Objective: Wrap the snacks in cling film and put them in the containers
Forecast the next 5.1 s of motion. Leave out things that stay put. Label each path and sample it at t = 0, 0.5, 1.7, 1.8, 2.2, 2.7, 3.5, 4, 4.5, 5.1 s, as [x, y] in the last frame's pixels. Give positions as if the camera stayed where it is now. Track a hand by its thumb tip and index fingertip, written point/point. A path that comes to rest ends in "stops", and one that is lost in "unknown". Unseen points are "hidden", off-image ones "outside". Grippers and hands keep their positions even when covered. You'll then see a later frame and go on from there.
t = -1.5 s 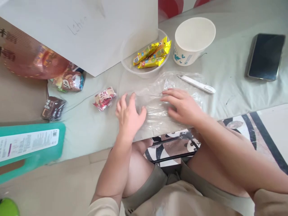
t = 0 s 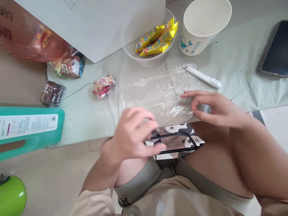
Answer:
clear cling film sheet: [158, 93] [164, 92] [167, 101] [166, 98] [164, 100] [163, 98] [165, 102] [168, 102] [161, 108] [161, 95]
left hand: [160, 135]/[156, 125] [161, 128]/[165, 118] [131, 100]/[138, 105] [128, 95]/[132, 102] [126, 93]/[127, 101] [131, 107]/[134, 110] [136, 108]/[135, 109] [138, 106]/[143, 96] [143, 114]/[148, 100] [140, 103]/[134, 96]
right hand: [191, 113]/[194, 114] [195, 100]/[203, 103] [233, 87]/[200, 84] [236, 100]/[200, 83] [196, 116]/[187, 92] [198, 94]/[192, 104] [200, 83]/[199, 81] [202, 83]/[196, 79] [176, 107]/[165, 101] [161, 114]/[151, 107]

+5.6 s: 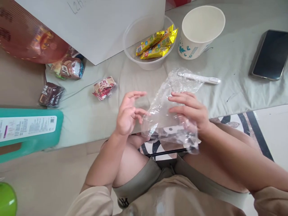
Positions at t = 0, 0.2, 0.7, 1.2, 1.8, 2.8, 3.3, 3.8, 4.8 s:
clear cling film sheet: [169, 108] [172, 107] [165, 110] [162, 94] [163, 93] [163, 92] [160, 91] [161, 94] [161, 96]
left hand: [143, 107]/[142, 97] [156, 116]/[158, 97] [148, 110]/[149, 113] [149, 112]/[153, 114] [159, 118]/[152, 114] [150, 101]/[155, 95] [148, 104]/[150, 93] [154, 114]/[160, 102] [150, 101]/[150, 95]
right hand: [176, 114]/[166, 114] [183, 115]/[174, 118] [180, 106]/[169, 109] [180, 89]/[176, 90] [179, 87]/[179, 83] [179, 88]/[182, 76] [175, 99]/[162, 94] [169, 107]/[161, 94] [173, 99]/[172, 94]

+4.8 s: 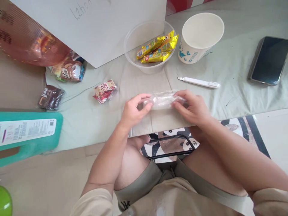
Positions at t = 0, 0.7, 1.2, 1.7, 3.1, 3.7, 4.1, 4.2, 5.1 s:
clear cling film sheet: [162, 100] [160, 103] [164, 104] [170, 98] [202, 35] [200, 43] [209, 27] [209, 27] hidden
clear cling film sheet: [105, 91] [105, 91] [105, 91] [105, 91] [105, 91] [105, 91] [105, 91] [105, 91] [148, 96]
red snack packets: [105, 91] [105, 91] [105, 91] [105, 91] [105, 91] [105, 91] [105, 91] [105, 91] [149, 93]
left hand: [151, 105]/[151, 98] [149, 102]/[151, 100] [152, 103]/[157, 95] [171, 100]/[169, 97] [222, 2]/outside [187, 51]/[194, 46] outside [112, 40]/[116, 46] [143, 99]/[150, 88]
right hand: [173, 102]/[172, 98] [172, 104]/[166, 101] [169, 104]/[168, 108] [174, 97]/[174, 98] [234, 53]/[237, 47] [233, 53]/[238, 47] [225, 55]/[233, 60] [212, 62]/[220, 69] [173, 91]/[172, 90]

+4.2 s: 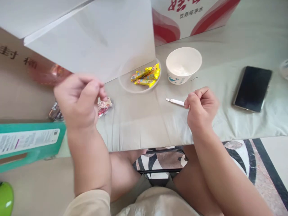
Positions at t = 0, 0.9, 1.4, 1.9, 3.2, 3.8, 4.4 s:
clear cling film sheet: [105, 106] [136, 118] [138, 108] [147, 111] [137, 113] [144, 115] [136, 120]
red snack packets: [104, 106] [136, 116] [138, 107] [146, 110] [137, 112] [145, 117] [147, 122]
white utility knife: [179, 103] [179, 103] [183, 105] [155, 127] [176, 106] [189, 103] [189, 103]
left hand: [98, 88]/[102, 91] [125, 126]/[137, 112] [138, 116]/[141, 105] [148, 125]/[148, 110] [135, 117]/[134, 112] [143, 120]/[139, 113] [124, 111]/[121, 110]
right hand: [187, 95]/[194, 102] [157, 115]/[156, 114] [175, 109]/[180, 105] [149, 121]/[152, 132] [174, 113]/[172, 107] [160, 119]/[156, 113] [161, 122]/[156, 125]

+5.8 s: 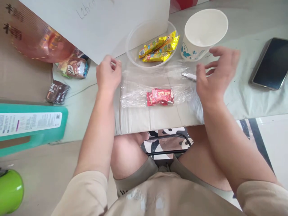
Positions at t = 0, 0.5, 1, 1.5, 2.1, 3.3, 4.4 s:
clear cling film sheet: [155, 87] [156, 90] [155, 103] [152, 105] [152, 105] [155, 103] [157, 109]
red snack packets: [160, 97] [160, 97] [160, 97] [156, 100] [152, 102] [148, 56] [148, 56]
left hand: [118, 66]/[115, 66] [137, 98]/[138, 99] [138, 109]/[138, 102] [142, 84]/[147, 84] [138, 85]/[150, 85] [142, 86]/[148, 87] [142, 90]/[136, 80]
right hand: [199, 66]/[202, 56] [177, 97]/[173, 97] [175, 102]/[172, 103] [162, 104]/[154, 91] [150, 106]/[152, 101] [175, 89]/[178, 76] [192, 89]/[188, 93]

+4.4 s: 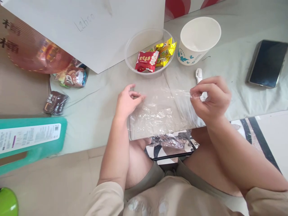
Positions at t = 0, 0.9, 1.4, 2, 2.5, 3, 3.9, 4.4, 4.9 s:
clear cling film sheet: [160, 114] [145, 109] [144, 113] [148, 119] [149, 123] [155, 134] [156, 101] [159, 101] [159, 102]
left hand: [143, 95]/[136, 85] [121, 91]/[110, 93] [118, 115]/[108, 120] [126, 116]/[123, 105] [133, 116]/[128, 100] [140, 116]/[142, 93] [148, 96]/[143, 87] [150, 98]/[148, 94] [147, 98]/[144, 101]
right hand: [194, 92]/[190, 96] [171, 108]/[177, 109] [170, 123]/[174, 125] [172, 115]/[170, 116] [175, 121]/[170, 119] [157, 127]/[158, 122] [168, 95]/[163, 95] [171, 96]/[165, 95] [175, 94]/[168, 102]

